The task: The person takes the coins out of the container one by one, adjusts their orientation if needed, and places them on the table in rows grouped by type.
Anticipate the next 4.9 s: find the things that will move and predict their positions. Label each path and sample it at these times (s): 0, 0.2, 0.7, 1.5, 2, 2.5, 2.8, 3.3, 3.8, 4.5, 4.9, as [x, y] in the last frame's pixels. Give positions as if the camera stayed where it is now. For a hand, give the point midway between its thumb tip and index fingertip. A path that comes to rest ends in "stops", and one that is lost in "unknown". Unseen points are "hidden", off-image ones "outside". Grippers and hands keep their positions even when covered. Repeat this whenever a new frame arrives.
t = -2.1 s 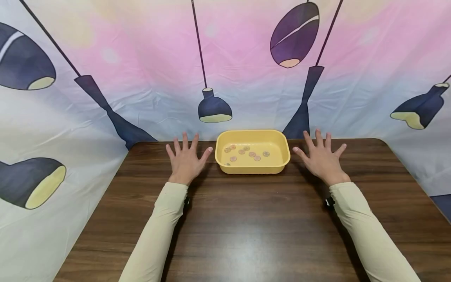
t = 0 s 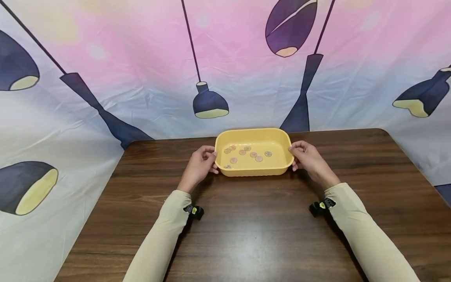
copper coin: [233, 161] [233, 161] [233, 161] hidden hidden hidden hidden hidden [226, 143] [224, 181] [223, 182]
left hand: [211, 150] [212, 147] [221, 146] [224, 154] [225, 153] [225, 153] [227, 154] [227, 148] [222, 145] [215, 180] [214, 183]
right hand: [284, 148] [284, 144] [282, 139] [280, 138] stops

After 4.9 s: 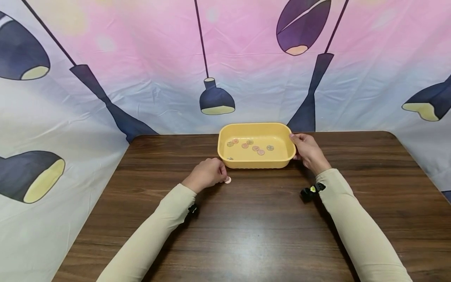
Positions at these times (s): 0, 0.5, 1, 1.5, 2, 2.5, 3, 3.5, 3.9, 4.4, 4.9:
silver coin: [250, 143] [250, 143] [250, 143] [250, 143] [250, 143] [250, 143] [251, 143] [253, 144] [254, 145] [250, 140] [229, 157]
left hand: [219, 180] [219, 179] [226, 169] [235, 137] [238, 146] [241, 146] [244, 144] [242, 147] [249, 148] [245, 141] [223, 157]

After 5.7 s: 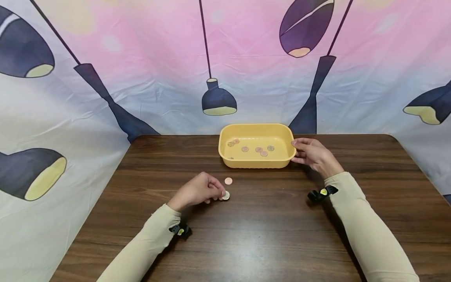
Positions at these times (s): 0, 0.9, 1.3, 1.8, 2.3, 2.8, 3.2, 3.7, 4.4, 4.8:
left hand: [217, 195] [218, 201] [218, 194] [231, 153] [233, 147] [239, 150] [240, 151] [240, 156] [243, 147] [240, 150]

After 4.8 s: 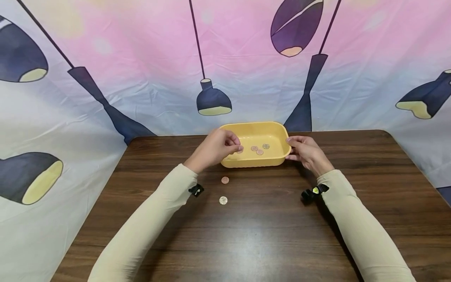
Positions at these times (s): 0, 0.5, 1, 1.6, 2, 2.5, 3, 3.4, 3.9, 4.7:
copper coin: [240, 150] [240, 171] [240, 182] stops
left hand: [235, 149] [234, 169] [235, 178] [233, 180] [231, 179] [227, 162] [224, 138] [225, 143] stops

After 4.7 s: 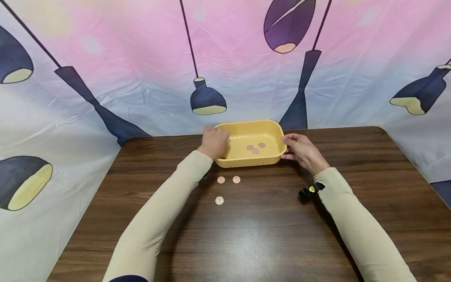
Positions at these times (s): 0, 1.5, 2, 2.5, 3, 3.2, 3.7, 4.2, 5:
silver coin: hidden [232, 166] [234, 193] [236, 198] stops
left hand: [222, 142] [226, 166] [228, 190] [230, 196] [229, 197] [229, 197] [229, 195] [228, 170] [223, 134]

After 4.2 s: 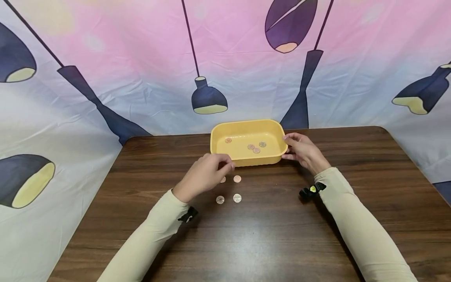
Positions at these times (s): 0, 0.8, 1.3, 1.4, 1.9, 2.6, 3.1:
left hand: [229, 170] [225, 133] [224, 138] stops

